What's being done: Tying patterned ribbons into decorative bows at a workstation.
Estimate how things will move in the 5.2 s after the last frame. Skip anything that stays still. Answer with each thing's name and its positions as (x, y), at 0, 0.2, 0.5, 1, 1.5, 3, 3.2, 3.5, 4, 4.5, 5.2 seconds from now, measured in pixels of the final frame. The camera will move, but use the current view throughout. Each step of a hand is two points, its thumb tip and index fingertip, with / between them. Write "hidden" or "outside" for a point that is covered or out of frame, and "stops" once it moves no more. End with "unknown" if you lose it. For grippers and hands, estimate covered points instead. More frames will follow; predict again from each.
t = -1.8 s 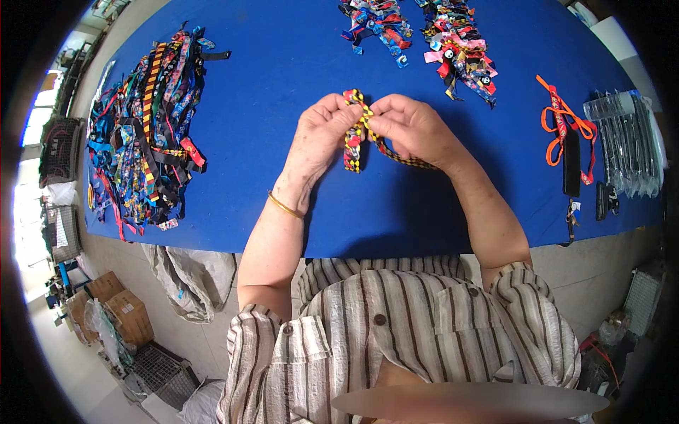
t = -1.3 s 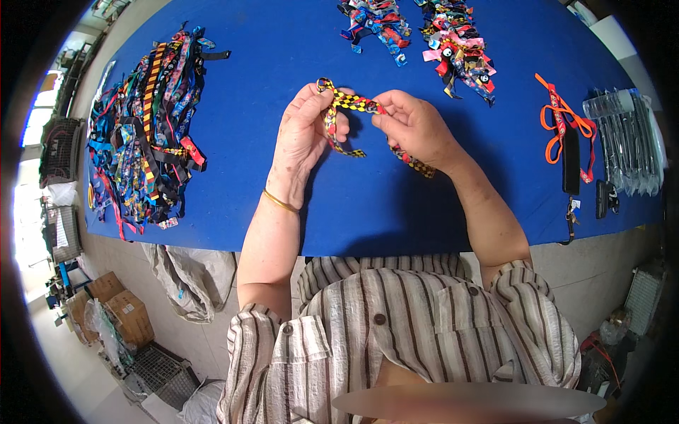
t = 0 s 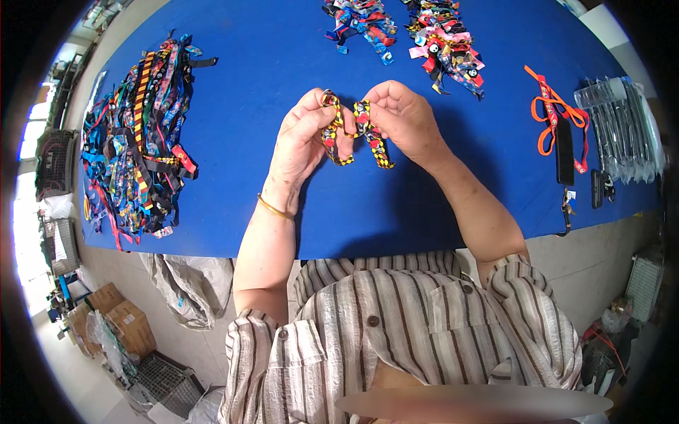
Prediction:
yellow and black checkered ribbon: (352, 125) (350, 126) (349, 123) (350, 105) (348, 118) (351, 117) (351, 117) (353, 121) (358, 118) (361, 126) (349, 119)
left hand: (327, 105)/(336, 102) (331, 106)/(336, 108) (330, 104)/(335, 107) (317, 92)/(328, 91) (320, 93)/(328, 99) (326, 97)/(338, 91) (324, 97)/(334, 92) (331, 101)/(336, 97) (345, 109)/(341, 106) (358, 118)/(351, 117) (342, 112)/(336, 110)
right hand: (367, 108)/(364, 103) (367, 108)/(363, 104) (362, 110)/(357, 104) (374, 94)/(372, 91) (369, 100)/(367, 97) (369, 98)/(367, 91) (367, 98)/(364, 98) (366, 102)/(364, 100) (361, 108)/(356, 104) (368, 105)/(367, 101) (359, 124)/(362, 120)

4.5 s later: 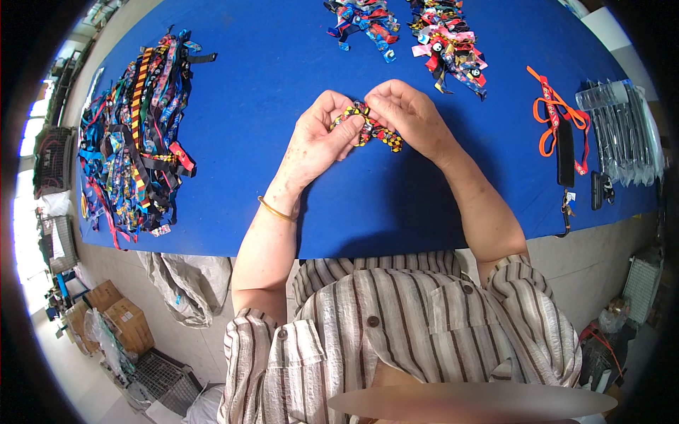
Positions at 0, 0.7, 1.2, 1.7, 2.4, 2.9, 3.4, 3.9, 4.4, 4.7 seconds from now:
yellow and black checkered ribbon: (364, 125) (352, 118) (358, 119) (359, 120) (361, 123) (362, 127) (358, 125) (354, 126) (363, 138) (365, 139)
left hand: (361, 116)/(354, 116) (345, 110)/(338, 108) (352, 119)/(335, 118) (356, 132)/(339, 126) (362, 133)/(344, 131) (364, 140)/(349, 136) (353, 131)/(340, 134) (350, 127)/(337, 132) (351, 131)/(344, 138) (347, 131)/(344, 137)
right hand: (371, 103)/(370, 100) (362, 123)/(365, 118) (363, 127)/(366, 116) (366, 130)/(363, 108) (367, 133)/(363, 112) (371, 136)/(370, 120) (366, 132)/(370, 120) (362, 135)/(366, 122) (364, 118)/(363, 127) (361, 120)/(355, 121)

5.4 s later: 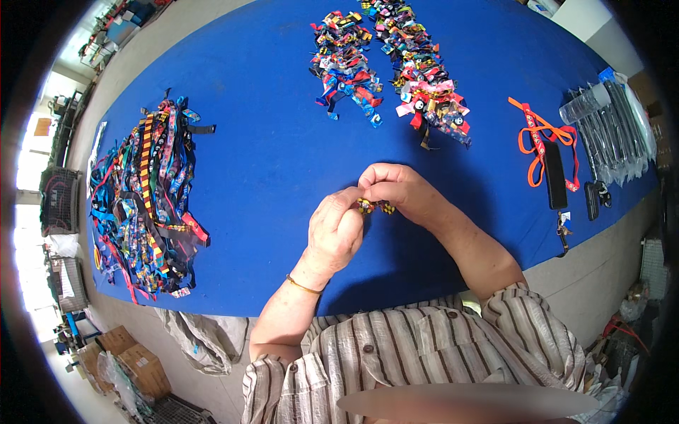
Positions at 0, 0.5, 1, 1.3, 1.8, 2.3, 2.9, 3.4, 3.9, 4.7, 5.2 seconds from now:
yellow and black checkered ribbon: (368, 206) (361, 186) (355, 175) (352, 181) (348, 191) stops
left hand: (358, 211)/(355, 215) (357, 214)/(354, 217) (348, 189)/(351, 167) (335, 183)/(335, 166) (355, 193)/(345, 173) (351, 192)/(338, 172) (350, 188)/(338, 172) (350, 192)/(343, 174) (347, 193)/(344, 176) (350, 194)/(345, 177) (353, 191)/(343, 174)
right hand: (367, 193)/(365, 195) (366, 171)/(367, 176) (365, 171)/(365, 166) (365, 168)/(366, 166) (358, 183)/(358, 182) (359, 185)/(356, 183) (365, 175)/(368, 174) (363, 183)/(361, 181) (363, 184)/(361, 184) (363, 185)/(364, 183) (366, 182)/(365, 178)

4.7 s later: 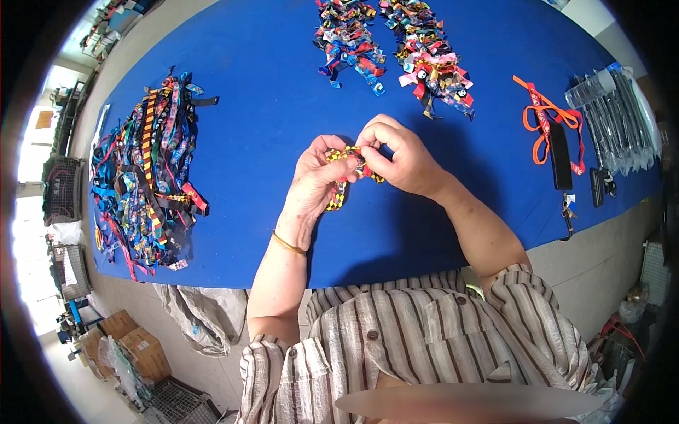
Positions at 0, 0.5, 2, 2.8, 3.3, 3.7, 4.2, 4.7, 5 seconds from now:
yellow and black checkered ribbon: (351, 161) (350, 160) (356, 153) (353, 150) (353, 150) (350, 148) (351, 146) (353, 135) (351, 131)
left hand: (352, 160)/(346, 144) (354, 157)/(345, 141) (344, 143)/(347, 140) (338, 142)/(332, 148) (335, 141)/(334, 148) (329, 139)/(330, 145) (346, 147)/(336, 137) (335, 138)/(314, 124) (346, 144)/(344, 131)
right hand: (365, 151)/(366, 149) (367, 149)/(366, 144) (367, 135)/(369, 135) (372, 132)/(375, 126) (365, 135)/(365, 139) (364, 132)/(362, 137) (359, 146)/(356, 144) (359, 140)/(361, 139) (357, 149)/(357, 139)

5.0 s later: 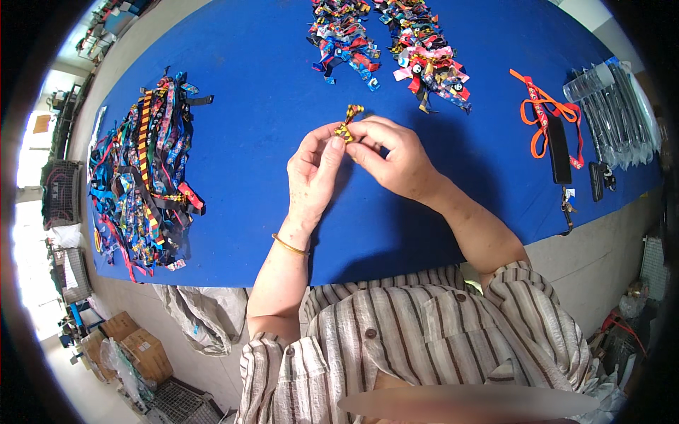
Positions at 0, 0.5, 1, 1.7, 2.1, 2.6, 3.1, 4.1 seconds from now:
yellow and black checkered ribbon: (346, 127) (349, 137) (356, 153) (338, 143) (343, 143) (343, 143) (338, 148) (341, 151)
left hand: (341, 140)/(339, 128) (330, 137)/(340, 140) (348, 149)/(353, 144) (288, 129)/(287, 128) (333, 158)/(341, 138) (346, 171)/(344, 146) (351, 183)/(347, 152) (350, 188)/(347, 152)
right hand: (352, 145)/(352, 136) (366, 117)/(365, 110) (357, 131)/(359, 136) (365, 136)/(377, 140) (362, 135)/(377, 137) (365, 133)/(377, 136) (357, 150)/(339, 139) (366, 140)/(371, 133)

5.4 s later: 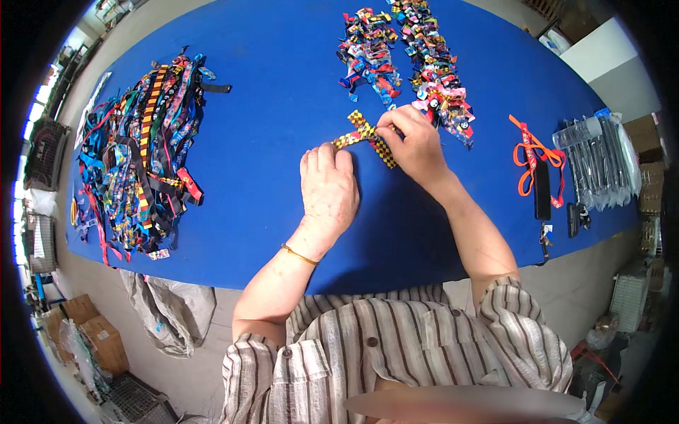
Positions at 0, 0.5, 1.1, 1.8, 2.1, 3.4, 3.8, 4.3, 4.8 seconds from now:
yellow and black checkered ribbon: (368, 132) (376, 84) stops
black Deadpool ribbon: (139, 182) (139, 182) (139, 182) (139, 182) (139, 182) (139, 182) (148, 189) (218, 193) (366, 194)
left hand: (344, 172)/(343, 156) (349, 175)/(348, 165) (350, 177)/(350, 165) (350, 179)/(349, 166) (354, 183)/(352, 169) (169, 165)/(164, 164) (151, 185)/(142, 183) (253, 173)/(256, 163) (313, 188)/(312, 190)
right hand: (383, 129)/(386, 127) (391, 83)/(392, 80) (387, 82)/(389, 75) (362, 158)/(358, 150) (362, 162)/(359, 152) unknown

